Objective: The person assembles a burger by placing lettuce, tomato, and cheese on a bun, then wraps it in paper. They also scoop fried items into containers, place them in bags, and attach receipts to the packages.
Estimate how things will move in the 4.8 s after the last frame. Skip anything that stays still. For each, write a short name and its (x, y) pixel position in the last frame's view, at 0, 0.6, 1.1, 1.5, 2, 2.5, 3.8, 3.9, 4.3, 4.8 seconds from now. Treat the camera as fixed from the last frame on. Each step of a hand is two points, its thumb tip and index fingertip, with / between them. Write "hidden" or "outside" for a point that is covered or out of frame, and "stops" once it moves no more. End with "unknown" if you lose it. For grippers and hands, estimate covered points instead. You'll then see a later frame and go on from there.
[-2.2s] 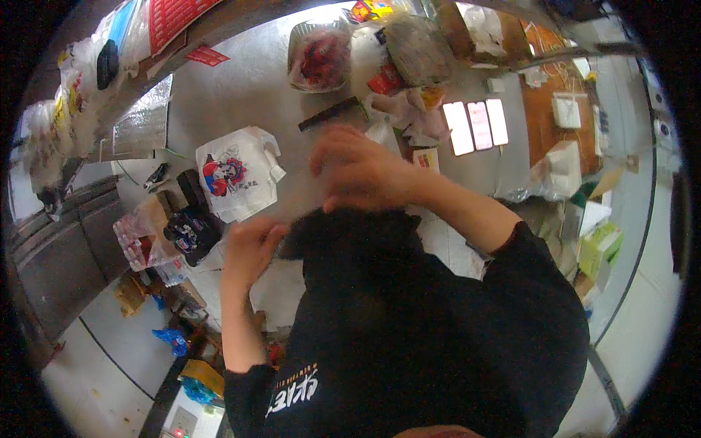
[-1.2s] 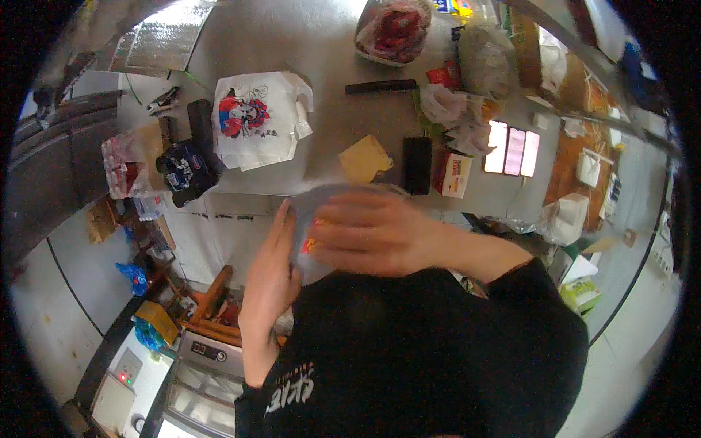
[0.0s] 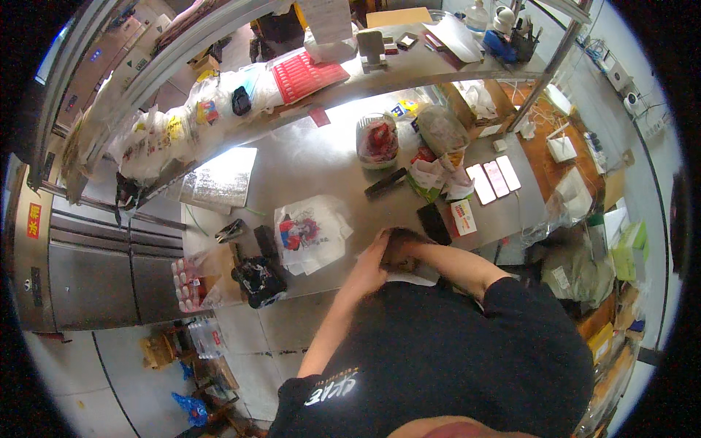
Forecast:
silver foil insulated bag: (405, 261) (407, 249) (405, 247) (403, 248) (406, 245) (397, 249) (396, 246) (398, 248) (390, 248) (402, 242)
burger wrapped in yellow paper: (401, 261) (401, 232) (401, 232) (401, 232) (401, 232) hidden hidden hidden hidden hidden
white and red food box: (461, 218) (461, 218) (461, 218) (461, 218) (461, 218) (461, 218) (392, 244) (393, 243) (396, 239) (400, 232)
green and white paper snack bag: (452, 162) (452, 162) (452, 162) (453, 171) (445, 178) hidden hidden hidden hidden hidden
left hand: (376, 269)/(384, 233) (376, 254)/(379, 226) (377, 257)/(377, 241) (375, 257)/(374, 233) (376, 256)/(376, 223) (368, 257)/(370, 222) (364, 256)/(372, 225) (363, 256)/(372, 225) (360, 254)/(365, 228) (365, 244)/(367, 235)
right hand: (392, 269)/(381, 251) (436, 198)/(440, 194) (457, 167)/(445, 155) (456, 171)/(445, 166) (466, 184)/(461, 163) (372, 247)/(372, 240) (380, 249)/(370, 235) (382, 254)/(373, 239) (380, 250)/(381, 241) (464, 202)/(467, 192)

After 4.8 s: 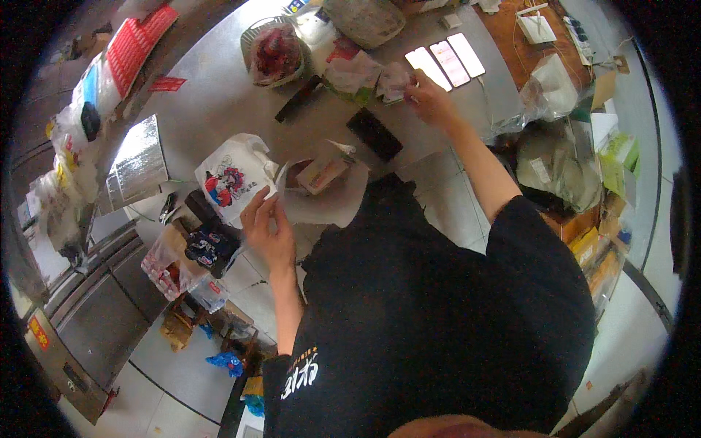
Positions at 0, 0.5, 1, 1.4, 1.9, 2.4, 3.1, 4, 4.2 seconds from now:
silver foil insulated bag: (323, 186) (327, 174) (323, 176) (318, 175) (305, 186) (308, 182) (313, 174) (317, 181) (319, 180)
white paper snack bag: (394, 82) (397, 90) (343, 160) (332, 206) hidden hidden hidden hidden hidden
green and white paper bag of fried food: (353, 76) (353, 76) (353, 76) (353, 78) (340, 170) (303, 164) (315, 174) hidden hidden
left hand: (279, 204)/(277, 194) (294, 194)/(296, 183) (347, 178)/(336, 154) (329, 207)/(324, 191) (322, 212)/(325, 199) (277, 194)/(277, 176) (283, 201)/(278, 171) (281, 203)/(282, 179) (281, 209)/(277, 181)
right hand: (406, 100)/(407, 87) (413, 109)/(411, 103) (362, 117)/(354, 106) (363, 93)/(365, 91) (378, 155)/(366, 146) (318, 168)/(314, 168) (334, 196)/(323, 185) (307, 66)/(311, 61) (269, 36)/(272, 34)

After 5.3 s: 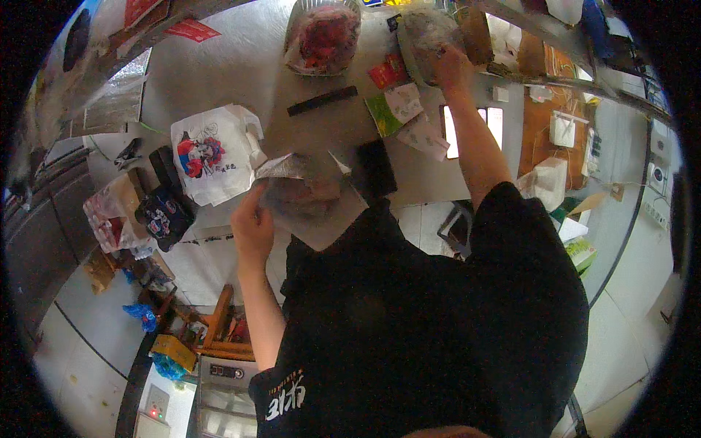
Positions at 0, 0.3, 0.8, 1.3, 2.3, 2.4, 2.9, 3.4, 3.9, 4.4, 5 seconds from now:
silver foil insulated bag: (310, 197) (310, 197) (313, 199) (315, 194) (306, 184) (310, 188) (322, 189) (331, 194) (315, 210) stops
red sealing sticker: (205, 33) (205, 33) (205, 33) (205, 33) (205, 33) (205, 33) (222, 25) (284, 200) (291, 207) stops
white plastic bag with opera print: (217, 153) (217, 153) (217, 153) (217, 153) (217, 153) (217, 153) (217, 153) (217, 153) (217, 153) (214, 155) (235, 134)
left hand: (260, 211)/(261, 182) (261, 212)/(261, 183) (262, 214)/(265, 186) (264, 205)/(272, 173) (265, 182)/(258, 182) (277, 186)/(269, 181) (291, 189)/(285, 188) (293, 194)/(288, 191) (275, 217)/(272, 209) (242, 184)/(227, 178) (251, 192)/(242, 165)
right hand: (437, 53)/(440, 50) (437, 51)/(441, 48) (417, 57)/(426, 48) (378, 164)/(363, 152) (326, 171)/(337, 165) (327, 180)/(336, 172) (257, 21)/(261, 10) (294, 195)/(294, 175) (286, 169)/(290, 156) (232, 154)/(231, 149) (263, 108)/(273, 116)

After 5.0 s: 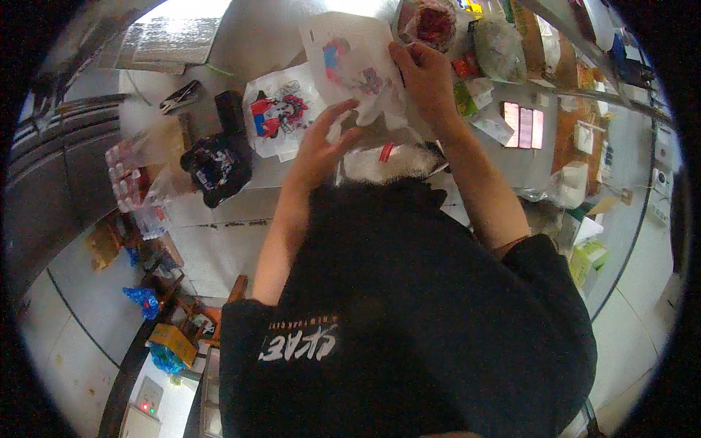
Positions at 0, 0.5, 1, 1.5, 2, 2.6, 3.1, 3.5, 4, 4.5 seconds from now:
silver foil insulated bag: (392, 163) (392, 163) (392, 163) (392, 163) (392, 163) (392, 163) (400, 169) (415, 136) (420, 227) (407, 149)
red sealing sticker: (387, 151) hidden hidden hidden hidden hidden (385, 162) (389, 155) (396, 147) (402, 138)
white plastic bag with opera print: (356, 68) (377, 107) (386, 141) (398, 149) (395, 147) (390, 143) (359, 103) (334, 112) (395, 140) (396, 152)
left hand: (355, 130)/(342, 106) (375, 122)/(369, 121) (369, 128)/(361, 134) (393, 121)/(384, 105) (369, 116)/(370, 102) (363, 122)/(364, 111) (356, 142)/(355, 141) (312, 134)/(304, 125) (347, 137)/(346, 124) (340, 138)/(338, 123)
right hand: (393, 51)/(393, 63) (388, 96)/(397, 106) (398, 122)/(395, 125) (391, 110)/(399, 97) (436, 125)/(433, 117) (457, 111)/(448, 100) (407, 176)/(427, 151) (409, 154)/(445, 123) (450, 199)/(429, 186) (444, 156)/(455, 149)

